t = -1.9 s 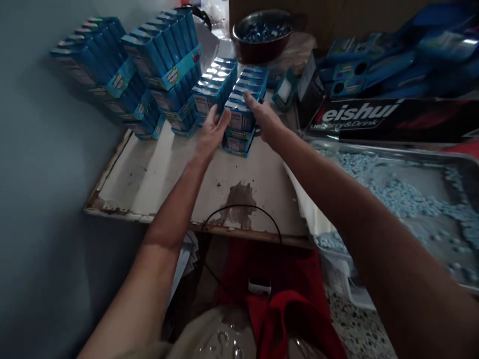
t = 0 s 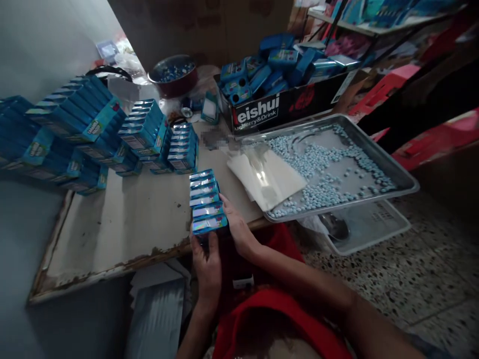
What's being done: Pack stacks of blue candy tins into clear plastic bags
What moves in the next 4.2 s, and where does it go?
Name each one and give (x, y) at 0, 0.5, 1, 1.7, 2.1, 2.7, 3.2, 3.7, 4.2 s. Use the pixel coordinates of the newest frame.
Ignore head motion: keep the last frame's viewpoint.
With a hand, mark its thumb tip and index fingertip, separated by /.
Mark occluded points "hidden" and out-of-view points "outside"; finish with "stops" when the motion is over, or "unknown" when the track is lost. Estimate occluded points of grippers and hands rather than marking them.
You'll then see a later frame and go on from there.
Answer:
stack of blue candy tins: (207, 202) (213, 214) (227, 246) (222, 253) (227, 255) stops
clear plastic bag: hidden hidden hidden (256, 172) (219, 173) (214, 184) (209, 188) (215, 188) (210, 177)
left hand: (213, 234)/(202, 225) (204, 181)/(200, 180) (219, 210)/(216, 208) (217, 222)/(214, 203) (203, 189)/(203, 187) (199, 196)/(197, 202) (196, 195)/(196, 203) (202, 211)/(202, 221) (198, 215)/(198, 221)
right hand: (220, 205)/(215, 193) (268, 190)/(257, 169) (261, 188)/(255, 172) (261, 174)/(265, 175) (216, 189)/(217, 193) (209, 200)/(219, 198) (216, 191)/(217, 191) (236, 208)/(240, 212) (232, 205)/(233, 212)

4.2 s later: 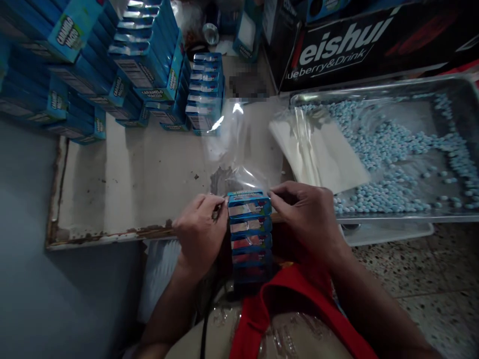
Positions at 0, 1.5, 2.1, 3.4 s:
stack of blue candy tins: (250, 239) (243, 225) (240, 223) (251, 236)
clear plastic bag: (244, 148) (241, 135) (241, 140) (257, 228)
left hand: (222, 198)/(222, 206) (218, 192)/(216, 188) (220, 191)/(221, 192) unknown
right hand: (270, 192)/(268, 200) (263, 194)/(259, 193) (266, 181)/(261, 184) (286, 269)/(294, 282)

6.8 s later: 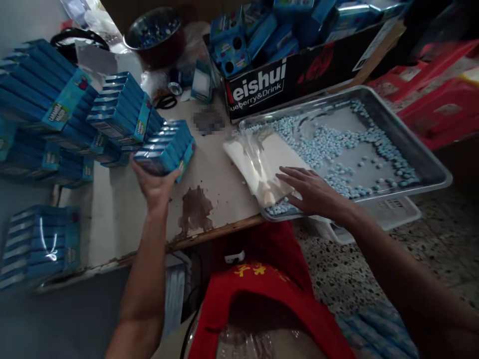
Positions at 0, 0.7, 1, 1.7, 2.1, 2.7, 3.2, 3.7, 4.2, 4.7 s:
stack of blue candy tins: (165, 149) (201, 243) (210, 259) (215, 256) (218, 255) (218, 255) (218, 255) (218, 255) (214, 251) (214, 249)
clear plastic bag: hidden hidden hidden (265, 167) (208, 144) (202, 191) (202, 189) (194, 186) (176, 179) (182, 174)
left hand: (183, 180)/(131, 162) (204, 270)/(203, 249) (217, 291)/(205, 258) unknown
right hand: (288, 194)/(274, 177) (269, 190)/(270, 190) (272, 201)/(261, 183) (269, 189)/(269, 180) (216, 175)/(222, 181) (201, 199)/(203, 193) (220, 191)/(217, 191) (219, 206)/(217, 209) (213, 226)/(208, 225) (213, 226)/(207, 228)

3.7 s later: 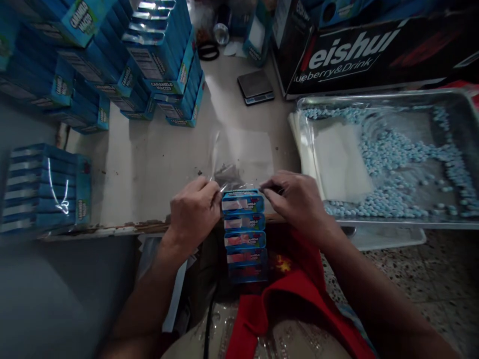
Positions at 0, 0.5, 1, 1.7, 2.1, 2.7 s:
stack of blue candy tins: (244, 236) (245, 236) (242, 232) (240, 237) (239, 232) (245, 205)
clear plastic bag: (241, 160) (234, 146) (236, 141) (239, 196) (243, 231) (244, 214)
left hand: (217, 191)/(216, 200) (219, 212)/(223, 209) (213, 216)/(215, 215) (222, 235)/(222, 241) (241, 283)/(240, 272) (237, 269)/(234, 241)
right hand: (265, 189)/(259, 192) (268, 212)/(265, 210) (263, 211)/(259, 212) (265, 242)/(269, 247) (281, 284)/(281, 276) unknown

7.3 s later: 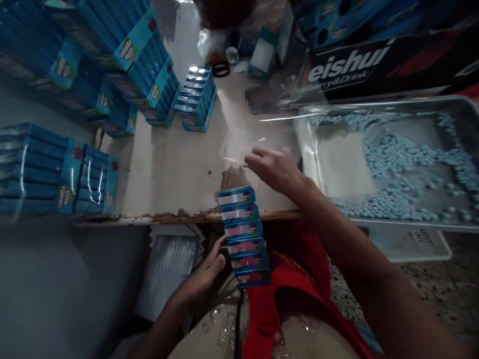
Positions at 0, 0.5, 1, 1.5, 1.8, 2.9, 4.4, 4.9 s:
stack of blue candy tins: hidden (244, 235) (244, 235) (240, 228) (244, 229) (250, 236) (166, 246) outside
clear plastic bag: (262, 135) (230, 161) (236, 158) (236, 145) (236, 148) (250, 235) (156, 257) outside
right hand: (248, 163)/(253, 166) (235, 178)/(236, 177) (258, 186)/(258, 190) (259, 192)/(258, 196) (263, 206)/(258, 203) (286, 285)/(294, 292) unknown

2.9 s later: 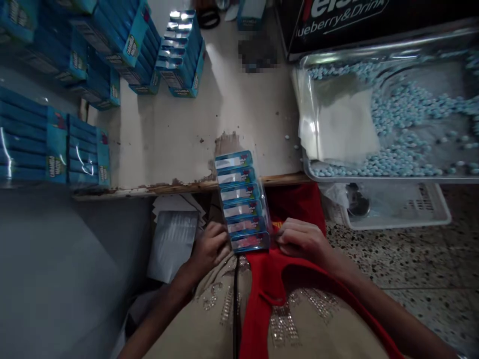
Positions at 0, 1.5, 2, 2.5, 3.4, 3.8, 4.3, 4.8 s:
stack of blue candy tins: (242, 201) (130, 181) outside hidden hidden hidden hidden hidden
stack of blue candy tins: (181, 53) (181, 53) (181, 53) (181, 53) (201, 123) (211, 160) (219, 191) (213, 189)
clear plastic bag: (242, 199) (114, 185) hidden hidden hidden hidden hidden hidden
clear plastic bag: hidden hidden hidden hidden hidden (322, 112) (346, 93) (215, 116)
left hand: (232, 239)/(231, 243) (160, 180)/(173, 164) outside (119, 91)/(45, 42) unknown

